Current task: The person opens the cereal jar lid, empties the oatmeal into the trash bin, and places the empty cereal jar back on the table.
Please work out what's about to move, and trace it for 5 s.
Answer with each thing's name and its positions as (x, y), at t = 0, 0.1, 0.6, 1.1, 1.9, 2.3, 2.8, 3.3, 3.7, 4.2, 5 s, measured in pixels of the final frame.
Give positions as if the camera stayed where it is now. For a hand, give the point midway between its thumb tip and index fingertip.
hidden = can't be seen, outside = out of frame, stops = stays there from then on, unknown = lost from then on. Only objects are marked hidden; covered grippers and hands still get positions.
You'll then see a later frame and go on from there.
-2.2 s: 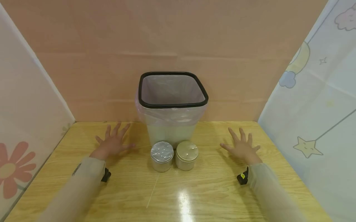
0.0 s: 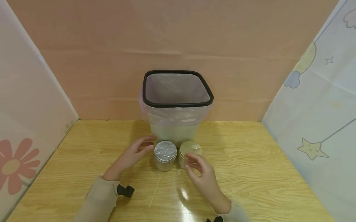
silver jar lid: (165, 150) (165, 150) (165, 150) (165, 151) (163, 154) (163, 155) stops
clear cereal jar with silver rim: (165, 163) (165, 163) (165, 163) (165, 163) (163, 166) (163, 169) stops
left hand: (156, 144) (156, 145) (159, 147) (159, 148) (158, 152) (157, 154) (158, 157) stops
right hand: (188, 163) (185, 165) (178, 167) (176, 167) (172, 167) (171, 167) stops

